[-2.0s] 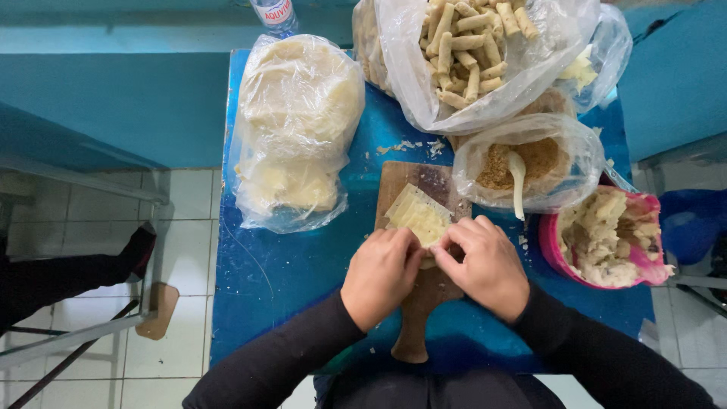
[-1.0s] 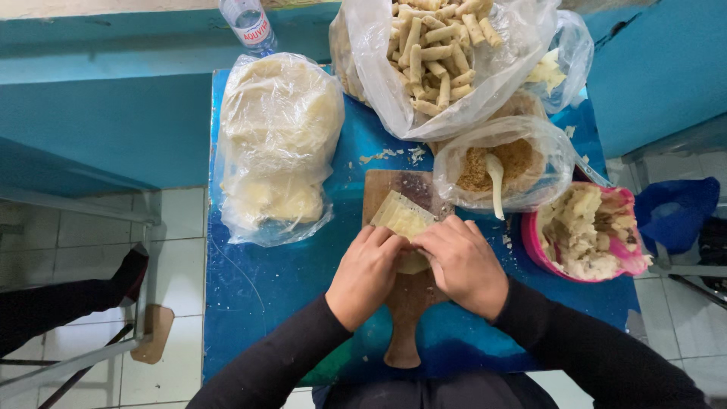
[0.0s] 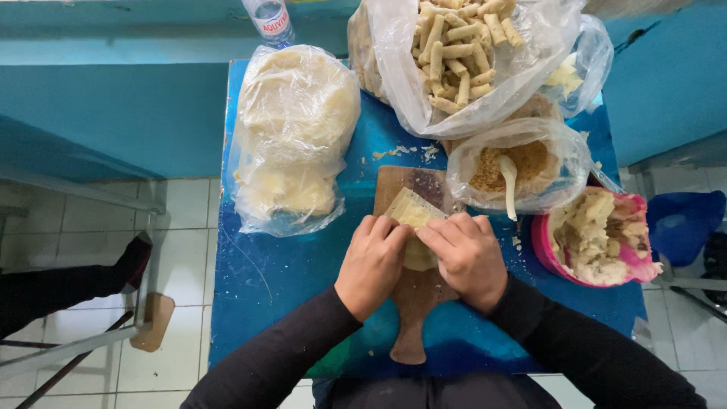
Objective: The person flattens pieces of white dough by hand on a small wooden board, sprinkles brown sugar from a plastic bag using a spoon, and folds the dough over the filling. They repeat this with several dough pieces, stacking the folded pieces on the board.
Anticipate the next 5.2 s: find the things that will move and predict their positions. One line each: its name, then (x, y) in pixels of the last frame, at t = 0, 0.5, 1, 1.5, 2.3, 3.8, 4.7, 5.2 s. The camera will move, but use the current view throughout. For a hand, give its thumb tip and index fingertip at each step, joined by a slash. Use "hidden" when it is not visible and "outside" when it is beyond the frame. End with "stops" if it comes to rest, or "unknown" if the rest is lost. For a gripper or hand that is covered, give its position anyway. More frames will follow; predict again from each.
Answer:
white plastic spoon: (510, 184) (510, 184) (510, 184) (525, 164) (552, 163) (512, 185) stops
thin pale dough wrapper: (415, 220) (416, 205) hidden hidden hidden hidden hidden hidden
left hand: (400, 248)/(411, 232) (403, 243)/(401, 216) (401, 241)/(398, 233) (403, 246)/(396, 242) (402, 255)/(389, 252) (415, 253)/(417, 241) (410, 260)/(422, 242) (408, 264)/(417, 254)
right hand: (436, 246)/(419, 228) (431, 211)/(421, 188) (524, 150)/(509, 127) (520, 181)/(514, 165) (598, 152)/(582, 154) (450, 251)/(454, 238) (444, 250)/(442, 235) (441, 271)/(429, 250)

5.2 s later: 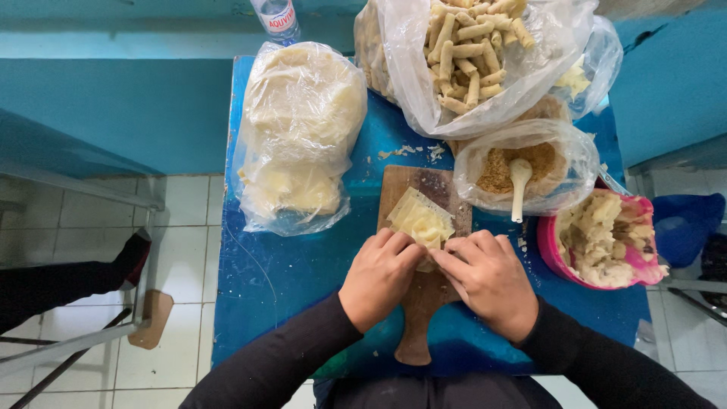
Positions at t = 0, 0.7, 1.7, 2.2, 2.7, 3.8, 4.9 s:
left hand: (412, 266)/(421, 255) (417, 252)/(413, 244) (408, 260)/(417, 254) (405, 256)/(412, 250) (413, 260)/(416, 248) (412, 252)/(413, 249) (411, 249)/(416, 246)
right hand: (445, 273)/(434, 251) (435, 247)/(443, 244) (439, 251)/(440, 240) (436, 245)/(434, 241) (432, 253)/(432, 242) (432, 251)/(431, 240) (436, 249)/(429, 239)

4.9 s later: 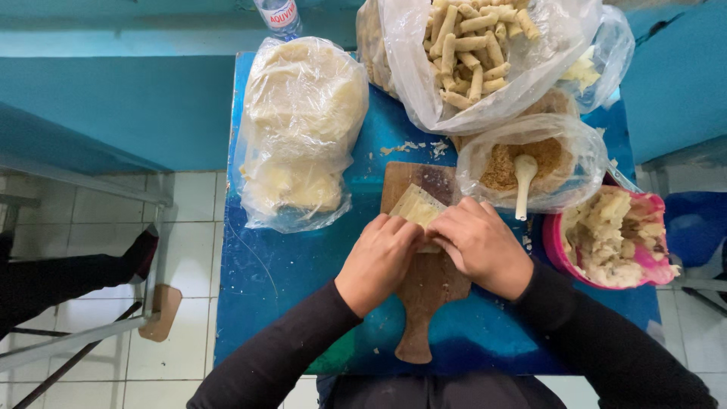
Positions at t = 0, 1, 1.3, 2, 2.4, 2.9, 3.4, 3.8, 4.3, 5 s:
white plastic spoon: (524, 182) (524, 182) (524, 182) (523, 180) (542, 159) (552, 151) (513, 189) (447, 228) (555, 169) (519, 171)
thin pale dough wrapper: (423, 220) (415, 213) (427, 216) (457, 255) (457, 218) hidden hidden hidden hidden hidden
left hand: (413, 245)/(418, 242) (398, 233)/(407, 207) (413, 238)/(408, 199) (453, 263)/(453, 244) (453, 229)/(456, 203) (482, 151)/(490, 87) (396, 229)/(389, 226) (398, 239)/(388, 234) (407, 237)/(402, 232) (420, 237)/(432, 216)
right hand: (439, 245)/(432, 235) (440, 237)/(420, 213) (443, 222)/(439, 196) (517, 222)/(500, 199) (540, 166)/(542, 153) (577, 139)/(566, 140) (553, 183)/(538, 181) (474, 248)/(460, 235) (558, 188)/(558, 177) (454, 230)/(459, 226)

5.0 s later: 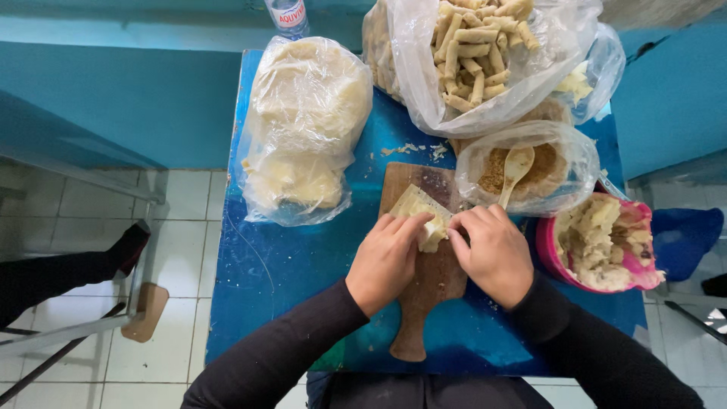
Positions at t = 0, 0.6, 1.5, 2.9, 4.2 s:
left hand: (418, 238)/(430, 216) (418, 241)/(428, 219) (418, 234)/(419, 233) (420, 225)/(415, 223) (409, 231)/(413, 224)
right hand: (451, 233)/(455, 228) (445, 237)/(443, 222) (437, 231)/(438, 224) (431, 224)/(442, 222) (429, 225)/(428, 219)

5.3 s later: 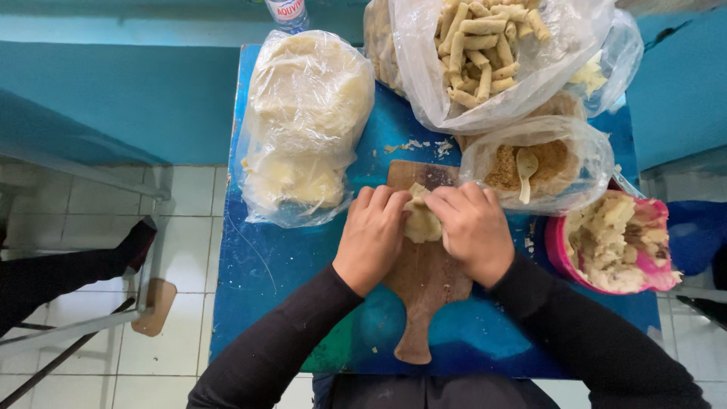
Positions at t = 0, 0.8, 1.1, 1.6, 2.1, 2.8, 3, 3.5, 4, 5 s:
white plastic spoon: (526, 173) (526, 173) (531, 157) (544, 145) (573, 156) (442, 227) (513, 184) (562, 154) (573, 159) (521, 173)
thin pale dough wrapper: (418, 201) (508, 54) stops
left hand: (406, 216)/(408, 200) (402, 216)/(398, 214) (408, 220)/(394, 220) (406, 224)/(393, 220) (405, 227)/(393, 221) (403, 226)/(392, 225) (404, 226)/(394, 227) (407, 227)/(406, 218) (408, 227)/(407, 218) (420, 226)/(419, 215)
right hand: (443, 217)/(424, 197) (555, 171)/(529, 155) (537, 187)/(531, 173) (560, 144)/(560, 140) (606, 133)/(598, 147) (461, 252)/(459, 242) (540, 202)/(536, 197) (586, 141)/(585, 149) (606, 143)/(602, 155) (556, 195)/(566, 163)

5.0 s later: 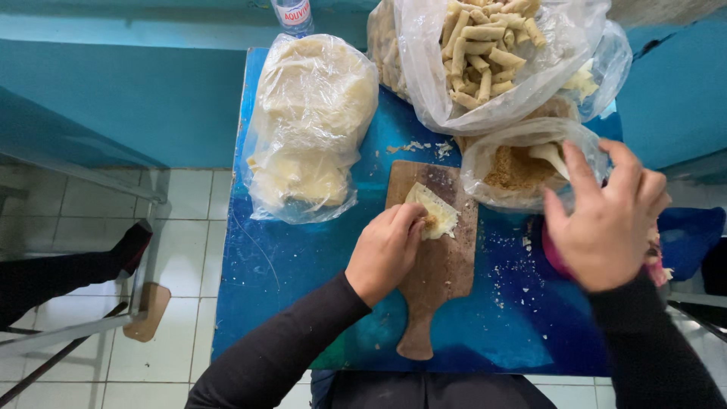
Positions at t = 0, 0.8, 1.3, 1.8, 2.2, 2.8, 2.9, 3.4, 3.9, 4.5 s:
thin pale dough wrapper: (432, 212) (429, 213) (428, 212) (428, 211) (428, 211) (424, 203) (425, 202) (424, 202) (425, 205) (422, 200)
left hand: (422, 224)/(421, 214) (422, 226)/(424, 215) (424, 227)/(425, 217) (417, 233)/(427, 218) (423, 241)/(422, 224) (426, 222)/(418, 218) (424, 225)/(420, 217) (416, 216)/(415, 217) (416, 212)/(414, 213) (420, 218)/(415, 215)
right hand: (552, 194)/(562, 163) (447, 226)/(453, 219) (446, 225)/(452, 221) (446, 226)/(443, 206) (445, 231)/(438, 221) (434, 215)/(438, 214) (435, 216)/(440, 215) (431, 223)/(441, 219) (428, 231)/(438, 215) (430, 215)/(437, 213)

